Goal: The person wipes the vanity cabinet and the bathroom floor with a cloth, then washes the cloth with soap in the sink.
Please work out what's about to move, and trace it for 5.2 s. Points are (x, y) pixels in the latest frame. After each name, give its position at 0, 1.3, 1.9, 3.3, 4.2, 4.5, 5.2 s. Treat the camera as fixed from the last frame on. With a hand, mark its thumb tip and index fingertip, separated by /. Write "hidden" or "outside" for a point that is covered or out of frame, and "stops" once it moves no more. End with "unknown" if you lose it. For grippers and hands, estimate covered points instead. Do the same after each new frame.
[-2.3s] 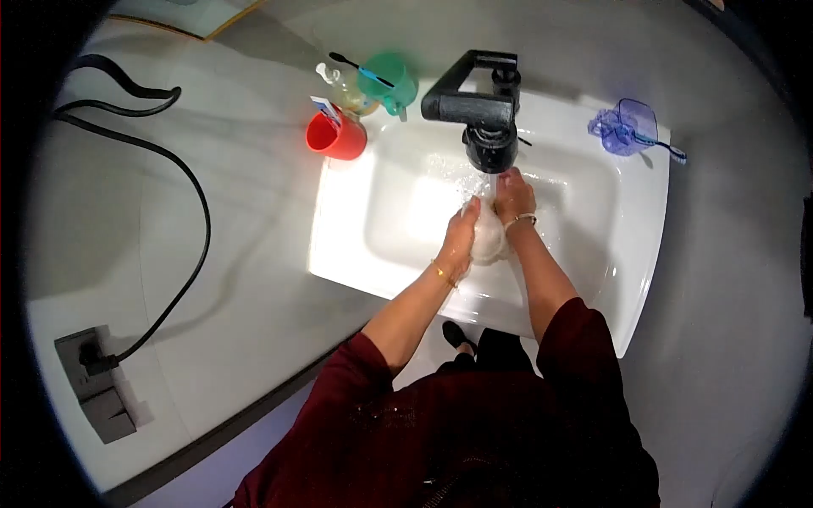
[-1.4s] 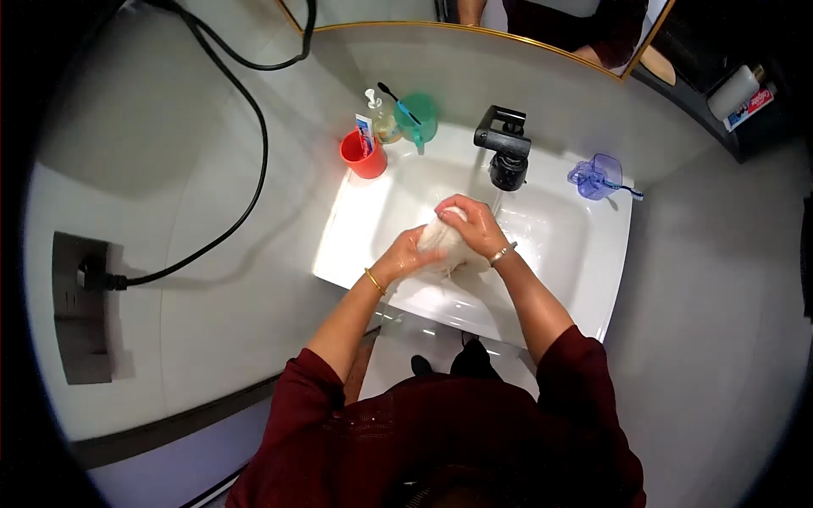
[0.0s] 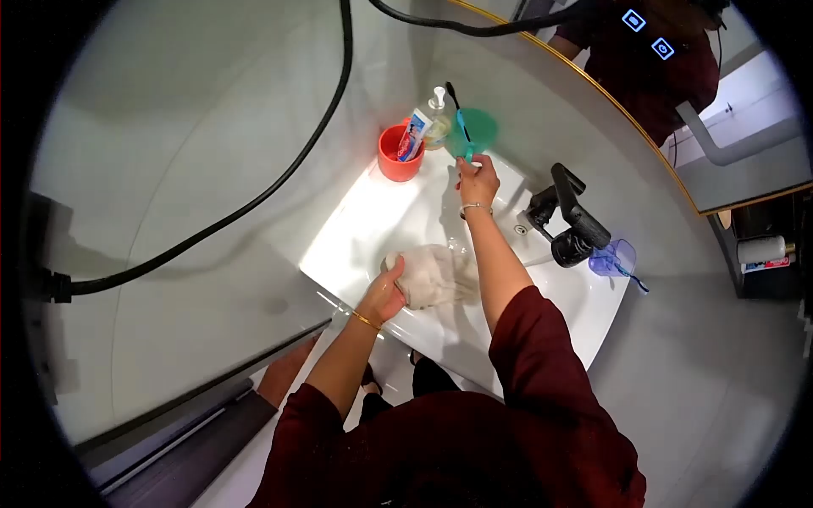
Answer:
white cloth: (426, 276) (455, 241) (447, 179) (454, 217) (494, 288) stops
green plastic cup with toothbrush: (471, 133) (505, 156) stops
black faucet lever: (539, 227) hidden hidden hidden (549, 240) (556, 232) (560, 234)
left hand: (400, 255)/(418, 256) (427, 217)/(438, 213) (448, 172)/(450, 164) (447, 219)/(455, 194) (492, 293)/(497, 290) (479, 293)/(483, 288) (489, 286)/(488, 284)
right hand: (459, 160)/(470, 161) (450, 108)/(446, 87) (459, 107)/(436, 90) (494, 216)/(482, 193) (557, 247)/(561, 251) (565, 238)/(565, 243) (536, 258)/(518, 260)

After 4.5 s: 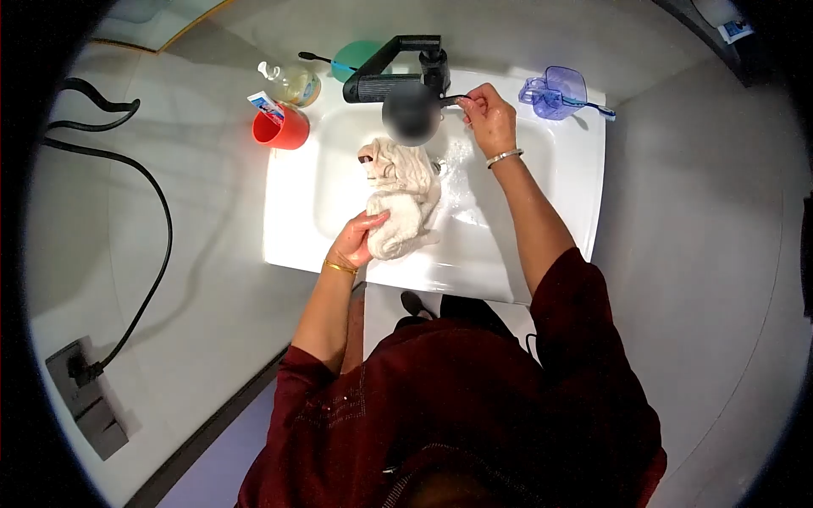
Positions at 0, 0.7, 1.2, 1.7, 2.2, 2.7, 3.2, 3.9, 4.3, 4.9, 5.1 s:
white cloth: (401, 198) (411, 193) (402, 169) (414, 174) (412, 177) (419, 187) (425, 182) (416, 186) (417, 185) (422, 184) (420, 192)
left hand: (386, 212)/(401, 201) (399, 198)/(407, 194) (396, 165)/(412, 163) (406, 171)/(426, 165) (412, 174)/(427, 181) (421, 169)/(435, 169) (401, 172)/(396, 176) (408, 172)/(428, 176) (397, 176)/(414, 177) (402, 175)/(415, 175) (402, 182)/(411, 179)
right hand: (458, 103)/(465, 108) (445, 140)/(433, 152) (404, 170)/(412, 171) (398, 161)/(404, 158) (411, 159)/(418, 153) (423, 148)/(432, 142) (448, 159)/(442, 167) (403, 167)/(407, 176) (402, 173)/(406, 178) (412, 167)/(414, 170) (446, 151)/(439, 156)

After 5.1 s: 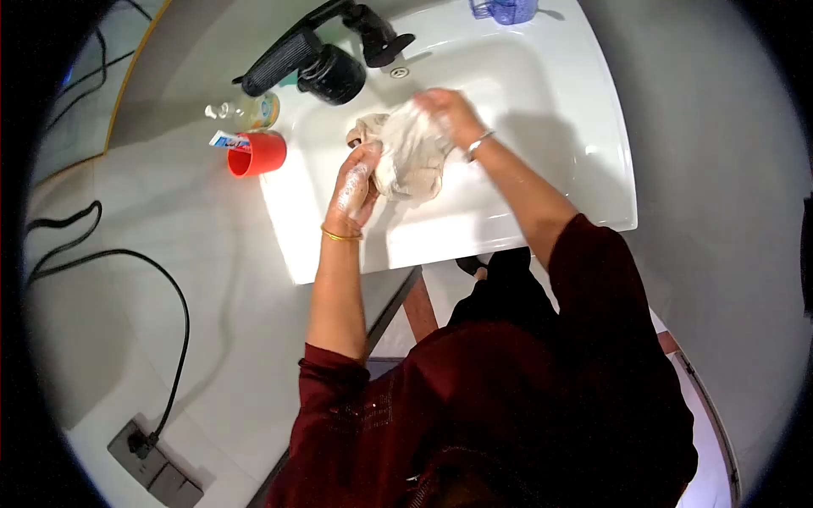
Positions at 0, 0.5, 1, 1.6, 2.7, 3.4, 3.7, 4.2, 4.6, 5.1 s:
white cloth: (406, 152) (398, 162) (403, 161) (416, 136) (381, 142) (396, 168) (407, 177) (379, 155) (419, 153) (405, 157)
left hand: (379, 148)/(391, 143) (357, 148)/(377, 142) (394, 152)/(411, 144) (398, 162)/(394, 140) (320, 153)/(322, 139) (341, 157)/(381, 150) (372, 165)/(394, 154) (275, 140)/(300, 138) (391, 155)/(412, 162) (330, 179)/(363, 169)
right hand: (415, 99)/(413, 107) (408, 123)/(407, 127) (389, 119)/(399, 126) (430, 84)/(420, 98) (442, 129)/(435, 122) (382, 191)/(383, 176) (371, 163)/(379, 166) (435, 172)/(427, 159) (430, 127)/(412, 136) (458, 121)/(449, 111)

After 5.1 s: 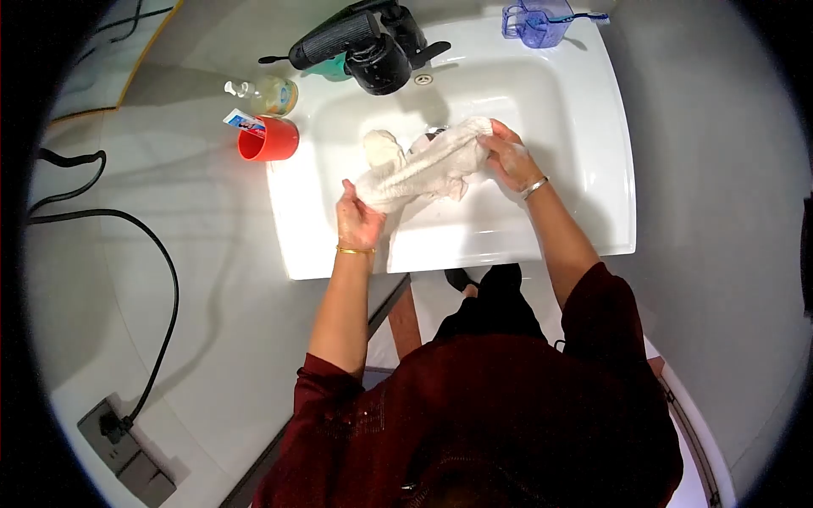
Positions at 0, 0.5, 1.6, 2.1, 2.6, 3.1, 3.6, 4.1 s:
left hand: (343, 176)/(377, 171) (397, 188)/(413, 175) (388, 147)/(407, 136) (395, 146)/(412, 140) (395, 145)/(408, 138) (398, 148)/(413, 136) (396, 149)/(410, 138) (395, 162)/(399, 150)
right hand: (480, 138)/(472, 127) (461, 125)/(455, 119) (395, 146)/(402, 127) (400, 132)/(400, 121) (407, 123)/(409, 112) (402, 147)/(398, 137) (405, 140)/(414, 133) (456, 126)/(449, 116)

